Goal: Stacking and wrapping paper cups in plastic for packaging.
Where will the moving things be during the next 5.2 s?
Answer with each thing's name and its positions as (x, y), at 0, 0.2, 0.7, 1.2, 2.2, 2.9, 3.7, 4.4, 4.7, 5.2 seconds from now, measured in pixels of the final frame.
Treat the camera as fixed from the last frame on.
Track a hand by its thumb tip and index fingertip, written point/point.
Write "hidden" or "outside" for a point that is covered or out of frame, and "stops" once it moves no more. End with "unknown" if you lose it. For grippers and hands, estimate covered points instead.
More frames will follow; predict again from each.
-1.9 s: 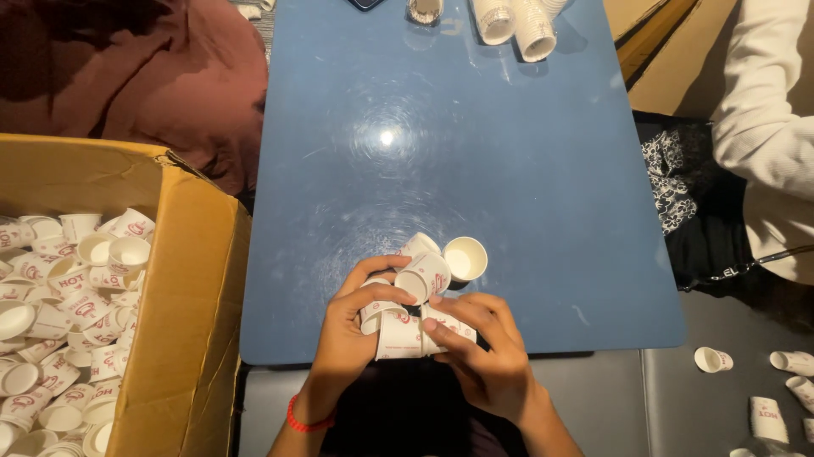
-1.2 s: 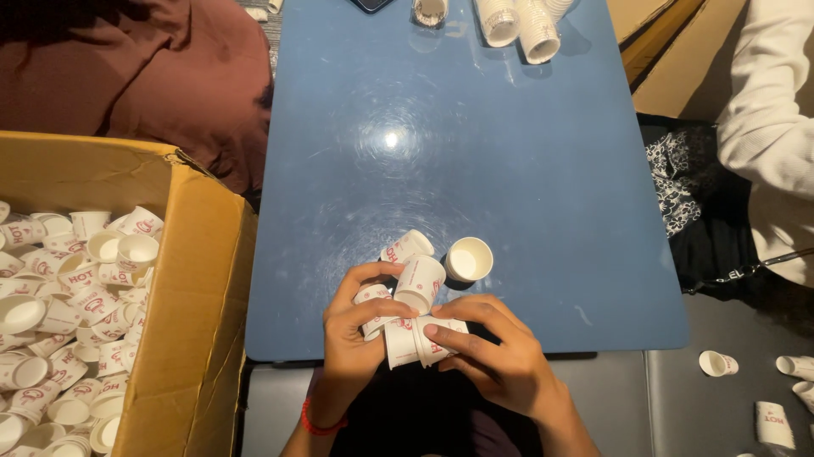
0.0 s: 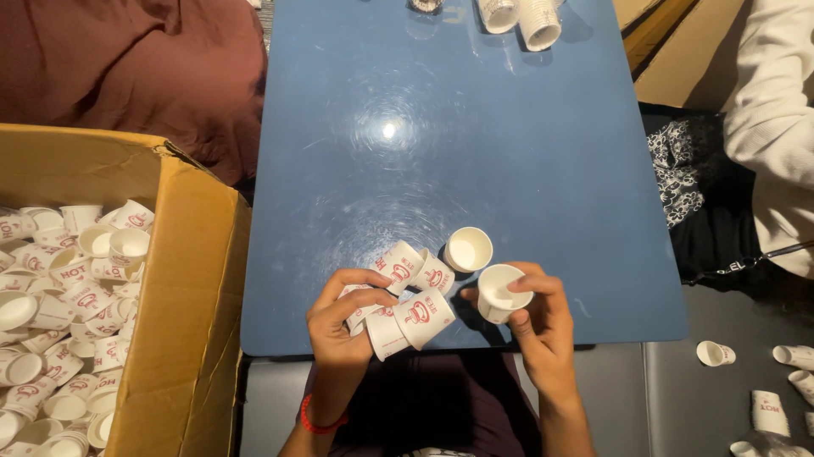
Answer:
stack of nested paper cups: (467, 250) (467, 250) (467, 250) (467, 250) (423, 248) (432, 248) (446, 247) stops
bunch of white paper cups: (397, 305) (388, 300) (361, 295) (354, 292) (352, 293) (343, 291) (369, 346) (361, 330) (375, 332) (382, 335)
white paper cup with red print: (502, 293) (521, 262) hidden hidden hidden hidden hidden hidden hidden hidden
white paper cup with red print: (434, 273) (434, 273) (424, 271) (437, 279) (406, 229) (399, 190) hidden hidden hidden hidden
white paper cup with red print: (397, 267) (388, 262) (375, 257) (369, 255) (368, 257) (358, 253) (408, 310) (449, 239) hidden hidden
white paper cup with red print: hidden hidden hidden hidden hidden hidden (384, 351) (376, 329) (392, 330) (412, 338)
left hand: (395, 315)/(396, 302) (387, 312)/(385, 298) (363, 306)/(358, 294) (351, 303)/(346, 293) (346, 296)/(344, 294) (334, 293)/(332, 290) (376, 325)/(371, 327) (361, 307)/(360, 310) (379, 314)/(372, 310) (395, 324)/(393, 309)
right hand: (513, 312)/(508, 284) (514, 281)/(518, 274) (451, 304)/(441, 279) (433, 329)/(419, 300) (420, 287)/(433, 247) (395, 233)/(378, 196) (407, 345)/(405, 305) (446, 259)/(454, 251) (439, 279)/(455, 262) (405, 370)/(414, 330)

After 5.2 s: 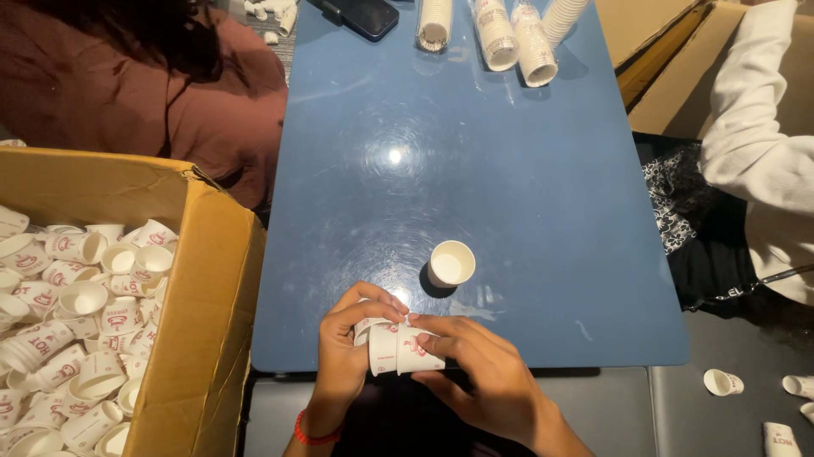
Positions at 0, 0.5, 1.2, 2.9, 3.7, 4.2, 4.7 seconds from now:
bunch of white paper cups: (390, 345) (377, 331) (392, 340) hidden hidden hidden hidden
white paper cup with red print: (420, 349) (522, 271) hidden hidden hidden hidden hidden
left hand: (403, 336)/(401, 322) (390, 323)/(388, 311) (412, 338)/(408, 315) outside/(111, 425) (157, 352)/(156, 331) unknown
right hand: (413, 379)/(422, 340) (497, 289)/(515, 281) (402, 374)/(378, 374) (460, 286)/(454, 273) (487, 289)/(484, 270) (492, 288)/(488, 273) (449, 366)/(451, 350)

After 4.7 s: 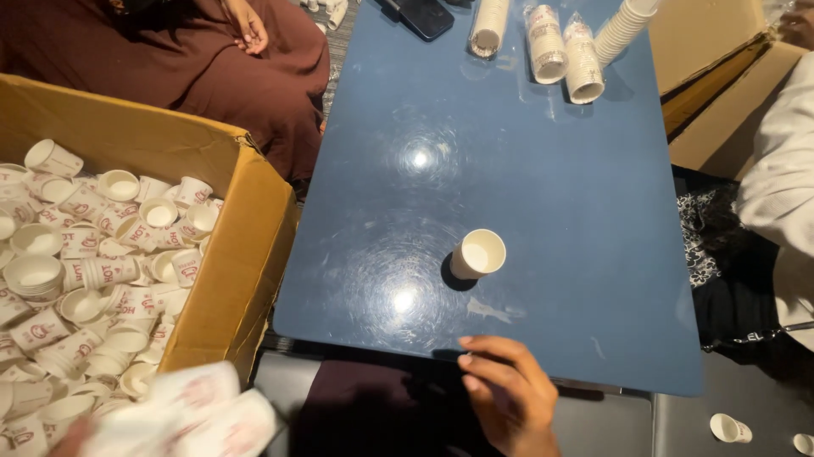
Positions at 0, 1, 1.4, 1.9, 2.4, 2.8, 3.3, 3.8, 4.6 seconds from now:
bunch of white paper cups: (191, 416) (415, 338) (418, 337) (414, 338) (377, 283) (389, 289) (408, 311) (399, 300) (401, 327)
white paper cup with red print: hidden (450, 355) (456, 351) (453, 357) (560, 298) (490, 254) hidden hidden hidden
white paper cup with red print: hidden hidden hidden hidden (396, 279) (400, 283) (439, 337) (507, 244) hidden
white paper cup with red print: hidden hidden hidden hidden hidden hidden hidden (425, 302) (422, 355)
white paper cup with red print: hidden hidden hidden hidden hidden hidden hidden (393, 265) (412, 298)
left hand: (302, 416)/(283, 401) (426, 350)/(419, 342) (427, 342)/(420, 337) (418, 342)/(426, 330) (381, 280)/(379, 272) (388, 278)/(383, 274) (415, 319)/(424, 311) (405, 290)/(402, 287) (400, 323)/(397, 321)
right hand: (467, 368)/(471, 353) (444, 375)/(449, 340) (462, 365)/(462, 331) (462, 373)/(458, 333) (571, 320)/(590, 277) (485, 269)/(492, 268) (421, 351)/(413, 340) (495, 262)/(505, 259) (442, 356)/(447, 329)

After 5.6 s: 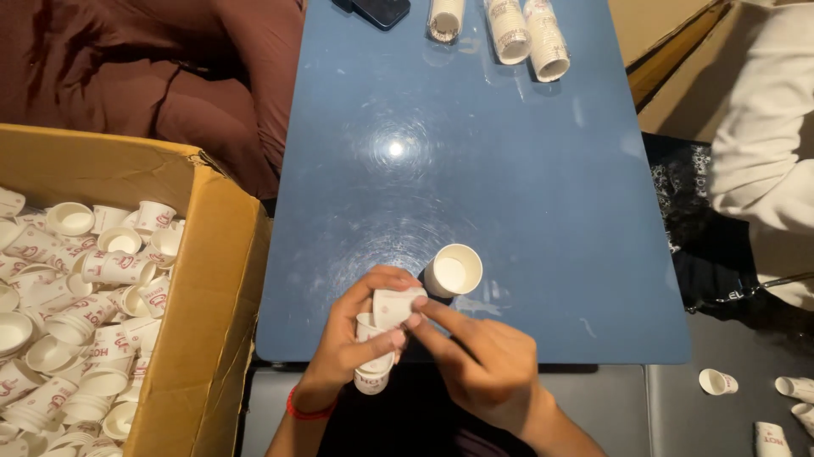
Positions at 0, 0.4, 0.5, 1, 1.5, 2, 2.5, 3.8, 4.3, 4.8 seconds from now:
bunch of white paper cups: (382, 336) (373, 368) (373, 372) (369, 347) (369, 350) (372, 359) (373, 357) hidden hidden hidden
white paper cup with red print: (398, 308) (416, 349) (415, 360) (486, 266) hidden hidden hidden hidden hidden hidden
white paper cup with red print: hidden hidden hidden (368, 333) (369, 337) (487, 278) hidden hidden hidden hidden
white paper cup with red print: hidden hidden hidden (372, 373) (369, 375) (372, 359) (373, 357) (451, 247) hidden hidden
left hand: (398, 329)/(400, 282) (399, 380)/(392, 265) (399, 385)/(388, 264) (388, 318)/(379, 261) (380, 313)/(383, 266) (347, 307)/(390, 261) (349, 292)/(386, 268) (265, 435)/(242, 423) (37, 433)/(33, 415) (87, 399)/(80, 371)
right hand: (438, 337)/(419, 312) (418, 393)/(385, 353) (416, 398)/(386, 363) (462, 283)/(472, 280) (435, 335)/(452, 316) (492, 315)/(479, 293) (432, 351)/(436, 331) (444, 268)/(459, 262) (656, 293)/(677, 255) unknown

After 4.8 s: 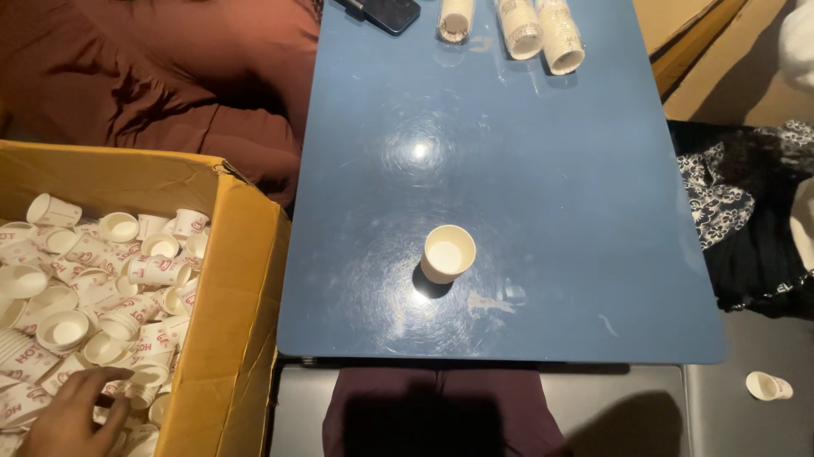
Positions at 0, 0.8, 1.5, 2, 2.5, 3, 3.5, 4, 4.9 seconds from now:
bunch of nested paper cups: hidden hidden hidden hidden hidden (119, 383) (218, 388) (349, 394) (412, 345)
left hand: (127, 398)/(120, 372) (167, 377)/(162, 356) (139, 391)/(133, 371) (116, 391)/(91, 365) (175, 388)/(152, 355) (135, 398)/(114, 359) unknown

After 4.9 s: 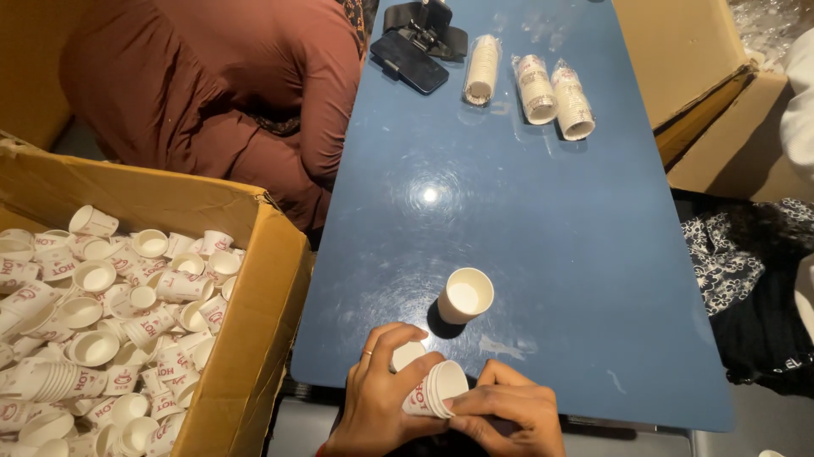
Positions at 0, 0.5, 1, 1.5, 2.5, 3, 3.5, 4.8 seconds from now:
bunch of nested paper cups: (427, 380) (375, 305) (424, 325) (410, 316) (396, 303) (422, 359) (402, 363) (395, 352)
white paper cup with red print: (449, 386) (470, 294) hidden hidden hidden hidden hidden hidden
white paper cup with red print: hidden hidden (436, 339) (509, 292) hidden hidden hidden hidden
white paper cup with red print: hidden hidden hidden (418, 325) (493, 296) hidden hidden hidden
left hand: (454, 417)/(440, 360) (409, 311)/(388, 292) (443, 343)/(429, 309) (450, 340)/(416, 302) (412, 304)/(405, 276) (427, 380)/(406, 321) (432, 378)/(424, 337) (418, 355)/(422, 334)
right hand: (447, 426)/(452, 412) (471, 327)/(466, 307) (437, 370)/(428, 348) (527, 317)/(524, 300) (522, 324)/(498, 305) (435, 391)/(428, 371) (509, 380)/(511, 373) (497, 390)/(497, 383)

